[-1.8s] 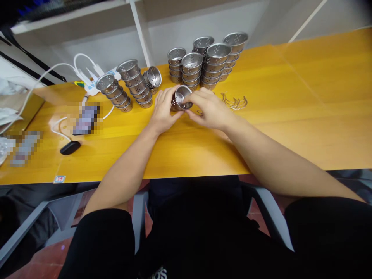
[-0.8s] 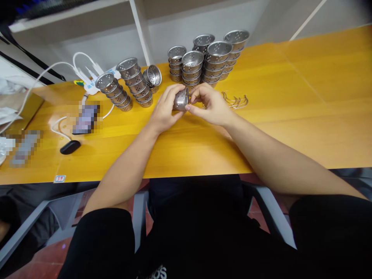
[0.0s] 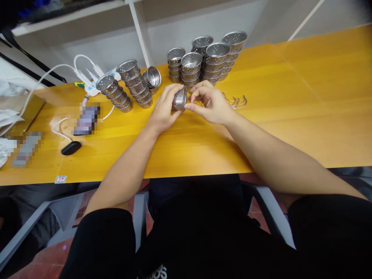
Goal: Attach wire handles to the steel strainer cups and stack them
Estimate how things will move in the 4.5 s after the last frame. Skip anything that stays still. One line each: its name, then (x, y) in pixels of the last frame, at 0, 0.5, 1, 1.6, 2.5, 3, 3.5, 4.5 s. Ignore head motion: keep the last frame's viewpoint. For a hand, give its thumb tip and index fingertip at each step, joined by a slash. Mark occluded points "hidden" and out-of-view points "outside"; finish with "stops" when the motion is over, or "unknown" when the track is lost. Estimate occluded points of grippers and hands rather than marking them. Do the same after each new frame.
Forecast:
perforated steel strainer cup: (180, 98) (171, 93) (173, 96) (174, 99) (174, 101) (177, 101) hidden hidden
perforated steel strainer cup: (152, 78) (152, 78) (152, 78) (152, 78) (152, 78) (154, 76) (162, 68) (179, 101)
left hand: (187, 113)/(184, 89) (177, 105)/(166, 85) (178, 107)/(169, 92) (179, 109)/(172, 94) (183, 110)/(174, 96) (182, 110)/(174, 96) unknown
right hand: (186, 109)/(185, 104) (191, 107)/(201, 101) (186, 107)/(183, 97) (181, 109)/(177, 98) (163, 96)/(162, 95) (151, 92)/(155, 93) (157, 89)/(158, 89) (179, 112)/(173, 98)

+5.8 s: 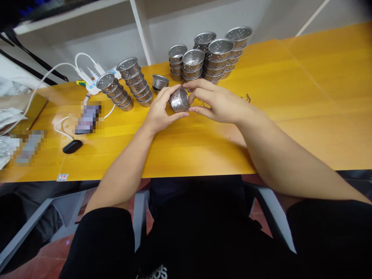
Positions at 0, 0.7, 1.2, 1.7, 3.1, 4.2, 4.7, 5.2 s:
perforated steel strainer cup: hidden hidden (181, 97) (181, 97) (187, 102) (190, 99) hidden hidden
perforated steel strainer cup: (180, 99) (179, 100) (170, 93) (163, 86) (188, 91) (192, 86) (194, 83) (194, 83)
perforated steel strainer cup: (160, 81) (160, 81) (160, 81) (160, 81) (160, 81) (160, 81) (157, 79) (157, 72)
left hand: (189, 119)/(183, 87) (187, 120)/(183, 88) (176, 111)/(166, 81) (167, 98)/(157, 81) (179, 108)/(174, 89) (177, 113)/(176, 101) (175, 112)/(175, 101) (173, 106)/(168, 92)
right hand: (187, 113)/(182, 106) (188, 113)/(184, 107) (189, 110)/(188, 104) (194, 112)/(197, 108) (184, 103)/(185, 97) (186, 102)/(186, 80) (160, 86)/(152, 73) (161, 85)/(155, 84)

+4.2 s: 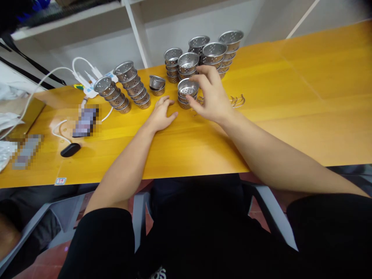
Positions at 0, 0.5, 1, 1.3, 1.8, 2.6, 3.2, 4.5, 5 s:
perforated steel strainer cup: (188, 88) (190, 86) (190, 86) (190, 86) (190, 86) (190, 86) (190, 86) (176, 100) hidden
perforated steel strainer cup: (157, 82) (155, 82) (154, 75) (166, 95) (173, 100) (176, 100) (165, 93) (171, 90) (174, 93)
left hand: (175, 115)/(174, 103) (173, 114)/(172, 103) (170, 108)/(165, 95) (177, 107)/(163, 84) (184, 108)/(175, 87) (187, 111)/(178, 89) (175, 101)/(159, 78) (171, 104)/(163, 81) (174, 104)/(167, 83)
right hand: (183, 104)/(182, 83) (157, 89)/(149, 76) (159, 88)/(153, 87) (173, 108)/(164, 109) (174, 115)/(170, 111) (172, 112)/(176, 105) (199, 79)/(204, 79) (177, 110)/(173, 82) (178, 108)/(171, 90)

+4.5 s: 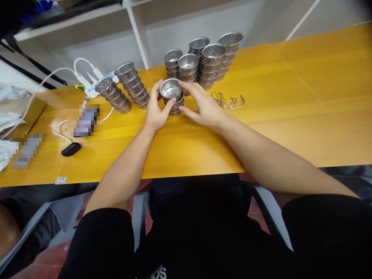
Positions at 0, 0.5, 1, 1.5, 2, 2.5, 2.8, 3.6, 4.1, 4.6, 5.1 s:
perforated steel strainer cup: (171, 90) (174, 93) (187, 82) stops
perforated steel strainer cup: (160, 87) (160, 87) (160, 87) (160, 87) (167, 96) (173, 103) (176, 104) (174, 106) (176, 107) (174, 106) (161, 96)
left hand: (171, 104)/(163, 81) (174, 104)/(167, 83) (146, 91)/(157, 84) (156, 90)/(164, 88) (169, 110)/(167, 101) (172, 112)/(167, 108) (183, 118)/(174, 91) (182, 122)/(180, 96) (181, 122)/(182, 97) (180, 120)/(180, 96) (170, 104)/(157, 84)
right hand: (177, 110)/(173, 82) (178, 108)/(171, 90) (176, 121)/(167, 116) (172, 122)/(170, 108) (178, 117)/(177, 104) (177, 116)/(170, 100) (179, 117)/(175, 110) (174, 121)/(180, 113) (172, 119)/(183, 112) (173, 118)/(183, 111) (193, 121)/(200, 110)

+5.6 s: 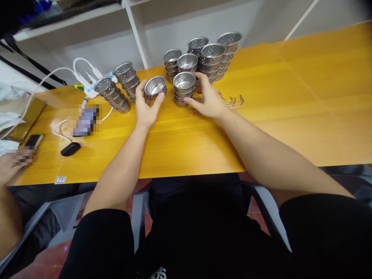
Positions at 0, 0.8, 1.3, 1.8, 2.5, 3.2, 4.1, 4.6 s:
perforated steel strainer cup: (184, 83) (172, 96) hidden hidden hidden hidden hidden hidden
perforated steel strainer cup: (155, 88) (165, 86) (168, 89) (167, 86) (163, 68) stops
left hand: (162, 97)/(151, 75) (166, 101)/(153, 73) (170, 107)/(161, 77) (169, 98)/(152, 77) (172, 111)/(173, 100) (171, 112)/(172, 103) (153, 105)/(152, 102) (154, 107)/(152, 103)
right hand: (183, 104)/(187, 74) (175, 117)/(173, 85) (174, 116)/(167, 86) (174, 117)/(170, 82) (178, 116)/(174, 110) (178, 117)/(176, 112) stops

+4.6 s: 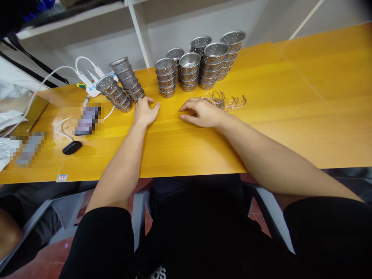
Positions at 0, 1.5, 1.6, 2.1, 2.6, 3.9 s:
perforated steel strainer cup: (106, 84) (106, 84) (105, 86) (104, 87) (115, 79) (169, 107)
left hand: (155, 106)/(154, 102) (109, 83)/(81, 82) (109, 78)/(95, 82) (113, 83)/(96, 84) (129, 83)/(103, 67) (179, 117)/(171, 98)
right hand: (181, 117)/(178, 113) (181, 118)/(178, 113) (181, 118)/(178, 113) (182, 118)/(179, 114) (182, 115)/(180, 112) (203, 96)/(203, 98)

